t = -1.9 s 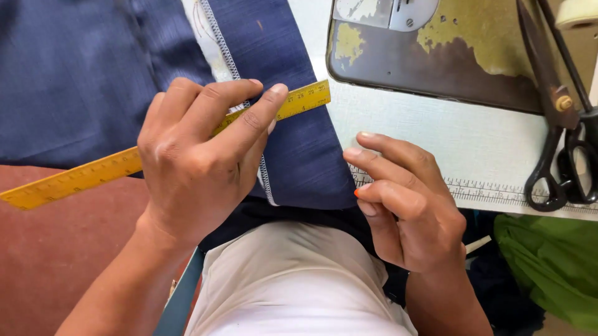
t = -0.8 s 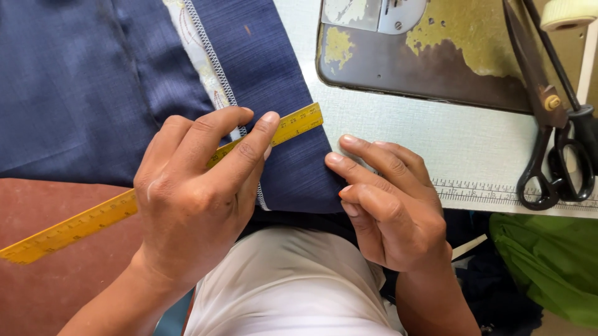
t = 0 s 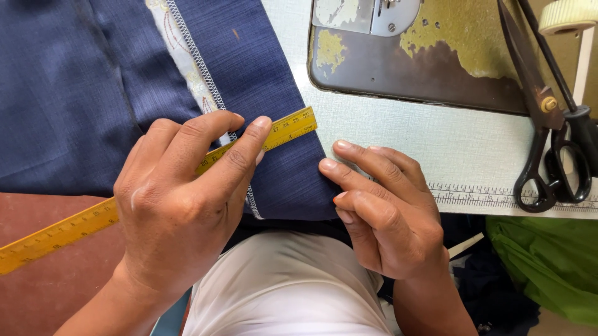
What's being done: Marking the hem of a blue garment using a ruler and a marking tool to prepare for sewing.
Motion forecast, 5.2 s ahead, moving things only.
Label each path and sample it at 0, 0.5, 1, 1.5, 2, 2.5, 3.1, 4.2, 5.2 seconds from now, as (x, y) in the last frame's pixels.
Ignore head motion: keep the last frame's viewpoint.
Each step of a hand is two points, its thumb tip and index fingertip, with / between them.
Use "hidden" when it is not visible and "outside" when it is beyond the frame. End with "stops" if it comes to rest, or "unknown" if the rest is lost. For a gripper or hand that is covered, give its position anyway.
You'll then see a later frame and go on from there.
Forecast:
yellow ruler: (152, 194) (145, 197) (115, 206) (115, 207) (70, 122) (131, 200) (143, 208) stops
orange tailor's chalk: (340, 195) (337, 195) (275, 148) (273, 146) (326, 201) hidden hidden hidden hidden
blue garment: (136, 86) (136, 86) (136, 86) (136, 86) (92, 82) (109, 84) (125, 113) stops
left hand: (249, 133)/(265, 121) (247, 132)/(263, 123) (217, 134)/(241, 123) (226, 135)/(237, 122) (215, 58)/(217, 42) (261, 135)/(266, 119) (263, 147)/(268, 129) stops
right hand: (344, 206)/(343, 202) (345, 197)/(347, 191) (283, 147)/(281, 148) (281, 144)/(277, 145) (334, 200)/(335, 196) (322, 210)/(316, 204) stops

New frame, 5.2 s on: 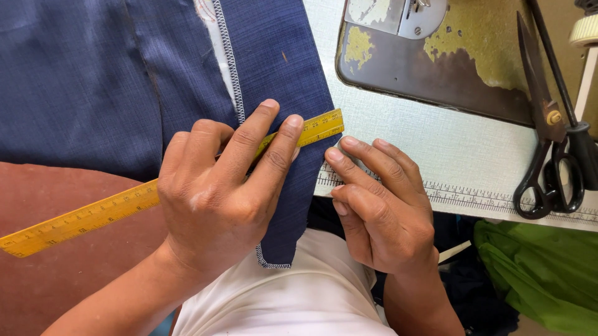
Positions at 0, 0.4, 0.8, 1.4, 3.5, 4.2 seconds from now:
yellow ruler: (172, 187) (160, 188) (149, 190) (148, 191) (341, 85) (295, 56)
orange tailor's chalk: hidden (340, 165) (313, 145) hidden hidden hidden
left hand: (294, 134)/(294, 119) (274, 132)/(288, 119) (266, 136)/(279, 118) (271, 136)/(279, 117) outside (306, 117)/(299, 18)
right hand: (344, 198)/(338, 193) (342, 163)/(351, 155) (320, 138)/(320, 141) (307, 143)/(302, 143) (368, 202)/(389, 160) (339, 161)/(325, 133)

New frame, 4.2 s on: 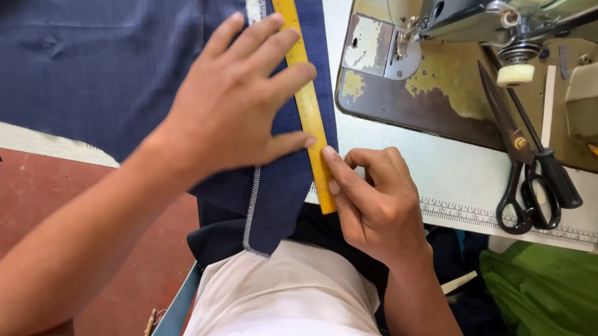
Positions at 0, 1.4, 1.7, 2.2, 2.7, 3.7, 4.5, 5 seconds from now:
yellow ruler: (305, 93) (296, 102) stops
orange tailor's chalk: hidden hidden hidden hidden hidden (320, 163) (310, 163) (307, 154)
left hand: (312, 139)/(308, 67) (313, 134)/(288, 52) (311, 138)/(288, 53) (312, 142)/(287, 53) (311, 142)/(286, 54) (307, 140)/(281, 59) (305, 140)/(277, 59) (305, 141)/(274, 58)
right hand: (338, 173)/(327, 150) (317, 177)/(329, 150) (317, 178)/(329, 151) (317, 177)/(328, 151) (390, 189)/(353, 153) (326, 163)/(326, 157) (317, 165)/(315, 167) (317, 153)/(312, 153)

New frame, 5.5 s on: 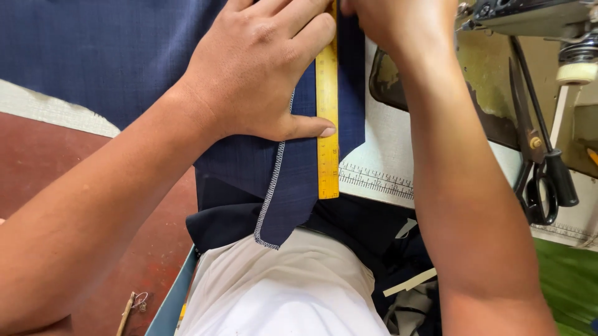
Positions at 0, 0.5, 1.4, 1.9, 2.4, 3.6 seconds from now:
yellow ruler: (327, 78) (327, 80) (326, 67) (326, 60) (324, 63) (322, 51)
orange tailor's chalk: (343, 125) (341, 108) (367, 167) (377, 169) (352, 100) (337, 67)
blue garment: (161, 51) (161, 51) (208, 104) (149, 40) stops
right hand: (352, 16)/(348, 40) (353, 110)/(353, 118) (375, 171)/(372, 167) (388, 174)/(387, 170) (357, 100)/(357, 97) (347, 71)/(342, 68)

